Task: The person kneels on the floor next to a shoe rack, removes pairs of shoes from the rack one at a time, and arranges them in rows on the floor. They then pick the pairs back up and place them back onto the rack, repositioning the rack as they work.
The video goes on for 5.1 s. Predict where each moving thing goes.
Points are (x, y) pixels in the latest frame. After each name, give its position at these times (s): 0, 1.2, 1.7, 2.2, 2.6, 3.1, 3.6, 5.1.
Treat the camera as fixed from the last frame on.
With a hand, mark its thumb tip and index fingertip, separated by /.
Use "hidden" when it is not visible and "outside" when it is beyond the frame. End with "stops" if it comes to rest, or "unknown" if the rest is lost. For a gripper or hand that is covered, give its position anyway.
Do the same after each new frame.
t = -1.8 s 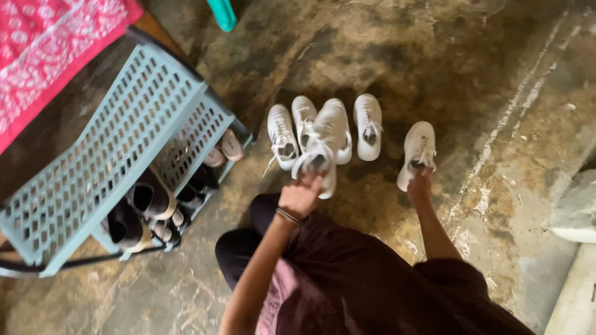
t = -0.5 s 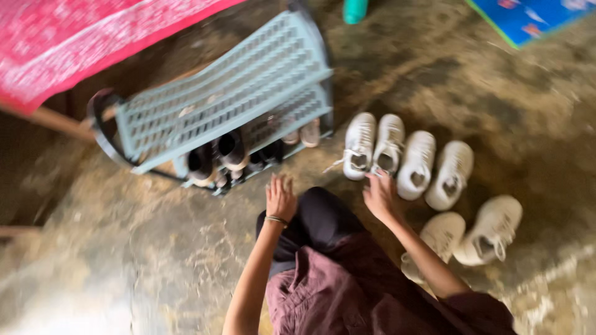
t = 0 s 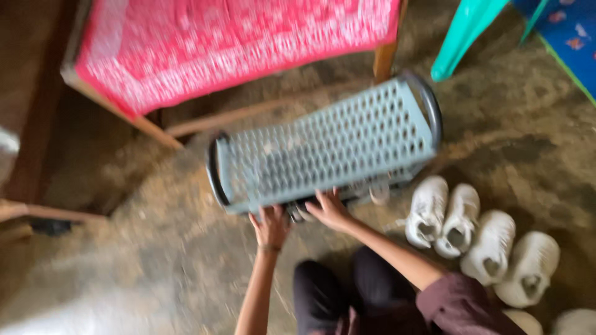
black canvas sneaker: hidden (344, 286) (401, 285) (422, 299) stops
brown thong sandal: (360, 188) (360, 188) (360, 188) (360, 188) (360, 188) (354, 194) (349, 200) (377, 239)
brown thong sandal: (379, 191) (379, 191) (379, 191) (379, 191) (379, 191) (378, 202) (378, 214) (395, 272)
left hand: (290, 216)/(275, 196) (337, 326)/(340, 319) (384, 333)/(390, 334) (350, 288)/(360, 278) (343, 237)/(346, 215) (352, 186)/(343, 173) (352, 179)/(340, 175) (315, 215)/(316, 212)
right hand: (303, 203)/(309, 182) (423, 326)/(433, 314) (403, 315)/(412, 310) (410, 301)/(427, 302) (372, 216)/(383, 207) (358, 191)/(373, 172) (367, 230)/(380, 220) (330, 214)/(328, 200)

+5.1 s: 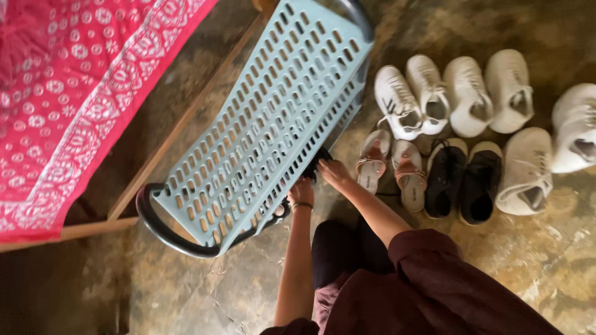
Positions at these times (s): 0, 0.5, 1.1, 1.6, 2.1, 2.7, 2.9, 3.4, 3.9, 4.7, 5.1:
black flat with gold chain: hidden (379, 165) (508, 239) (520, 254) (526, 233) stops
black flat with gold chain: (319, 163) (468, 166) (569, 254) (549, 253) stops
black strappy sandal: (281, 210) (281, 210) (281, 210) (281, 210) (281, 210) hidden hidden hidden (333, 208) (449, 247) (444, 257)
black strappy sandal: (293, 194) (293, 194) (293, 194) (293, 194) (293, 194) (287, 202) (287, 202) (330, 188) (455, 248) (481, 289) (477, 288)
left hand: (309, 179)/(308, 175) (377, 204)/(388, 195) (477, 270)/(496, 276) (448, 249)/(463, 248) (340, 217)/(341, 203) (286, 210)/(275, 192) (290, 211)/(277, 193) (283, 191)/(272, 176) (339, 206)/(337, 187) (447, 280)/(450, 253) (440, 299)/(450, 276)
right hand: (320, 168)/(309, 158) (463, 204)/(471, 197) (556, 259)/(574, 251) (510, 261)/(530, 253) (519, 237)/(548, 245) (305, 203)/(285, 188) (298, 199)/(273, 187) (350, 198)/(342, 192) (474, 268)/(471, 257) (471, 279)/(470, 271) (439, 273)/(446, 249)

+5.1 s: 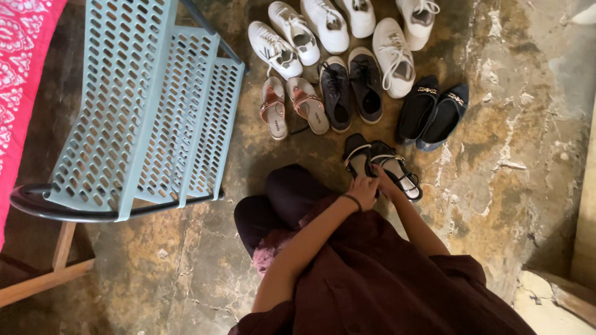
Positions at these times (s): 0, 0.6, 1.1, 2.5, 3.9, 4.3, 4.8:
black canvas sneaker: (336, 93) (336, 93) (336, 93) (336, 93) (336, 93) (336, 91) (281, 76)
brown thong sandal: (274, 108) (274, 108) (273, 109) hidden (167, 187) stops
brown thong sandal: (308, 105) (308, 105) (307, 107) (200, 147) (176, 158) stops
black strappy sandal: (359, 158) (341, 159) stops
black strappy sandal: (396, 171) (381, 163) stops
left hand: (379, 199)/(380, 177) (300, 153)/(295, 140) (280, 172)/(276, 162) (207, 170)/(178, 167) (343, 144)/(350, 135) (346, 132)/(348, 133) (317, 112)/(312, 106)
right hand: (360, 173)/(361, 153) (319, 136)/(315, 131) (279, 115)/(278, 104) (165, 156)/(148, 142) (367, 118)/(365, 111) (363, 116)/(357, 104) (364, 66)/(370, 58)

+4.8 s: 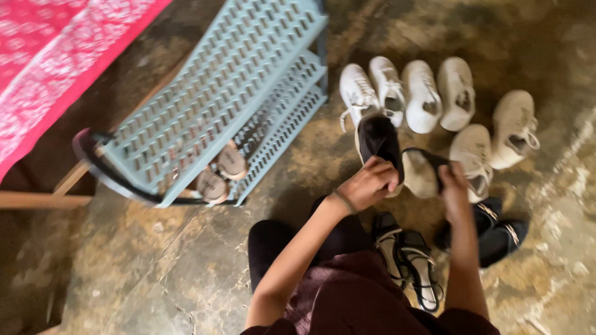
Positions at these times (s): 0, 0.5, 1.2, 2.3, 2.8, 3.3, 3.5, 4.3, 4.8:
black canvas sneaker: (380, 151) (141, 89) (115, 139) (102, 146) (102, 146) (102, 146) (102, 146) (119, 138) (128, 134)
black canvas sneaker: (428, 173) (307, 48) (211, 85) (230, 89) (238, 33) (235, 77) (236, 77) (217, 81) (217, 81)
left hand: (388, 193)/(389, 187) (224, 155)/(235, 144) (191, 155)/(195, 156) (200, 73)/(186, 42) (178, 43)/(177, 25) (211, 15)/(211, 5) (256, 54)/(252, 46) (201, 166)/(187, 139) (200, 160)/(191, 131)
right hand: (444, 163)/(451, 156) (297, 100)/(304, 89) (235, 107)/(221, 104) (225, 68)/(217, 59) outside (233, 38)/(229, 31) (243, 45)/(236, 36) (155, 86)/(150, 78) (159, 86)/(141, 78)

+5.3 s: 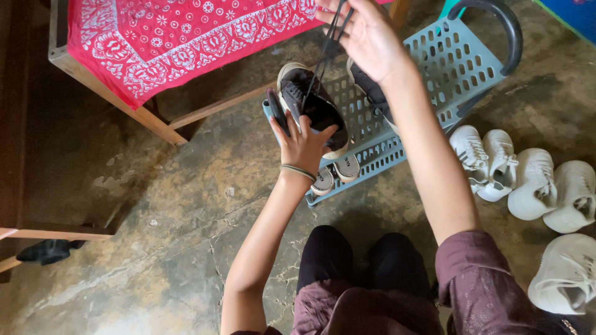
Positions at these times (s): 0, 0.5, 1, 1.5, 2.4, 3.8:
white sneaker with grey stripes: (468, 156) (468, 156) (468, 156) (468, 156) (481, 197) (395, 63)
white sneaker with grey stripes: (497, 165) (497, 165) (497, 165) (497, 165) (533, 191) (450, 47)
left hand: (327, 149)/(332, 124) (325, 148)/(319, 128) (420, 177)/(419, 164) (461, 204)/(469, 186) (475, 232)/(474, 219) (436, 88)/(424, 79)
right hand: outside/(344, 13) (306, 110)/(307, 109) (456, 127)/(454, 120) (496, 190)/(503, 166) (527, 213)/(540, 205) (468, 90)/(476, 63)

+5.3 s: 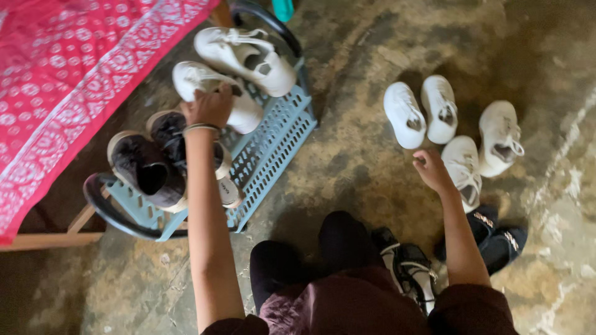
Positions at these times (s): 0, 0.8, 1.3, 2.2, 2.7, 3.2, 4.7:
small plain white sneaker: (404, 114) (410, 108) (376, 142) (292, 187) hidden hidden (241, 212)
small plain white sneaker: (440, 109) (440, 109) (442, 107) (342, 168) (267, 191) (259, 189) (259, 189)
large off-white sneaker: (462, 170) (462, 170) (462, 170) (462, 170) (462, 170) (462, 170) (416, 184)
left hand: (232, 93)/(226, 82) (363, 160)/(360, 146) (381, 181)/(385, 160) (312, 209)/(303, 201) (261, 208)/(258, 204) (250, 207)/(244, 208) (406, 211)/(414, 209)
right hand: (407, 156)/(410, 148) (405, 129)/(401, 120) (432, 133)/(437, 109) (355, 186)/(352, 175) (268, 194)/(255, 192) (282, 193)/(271, 180) (487, 161)/(492, 144)

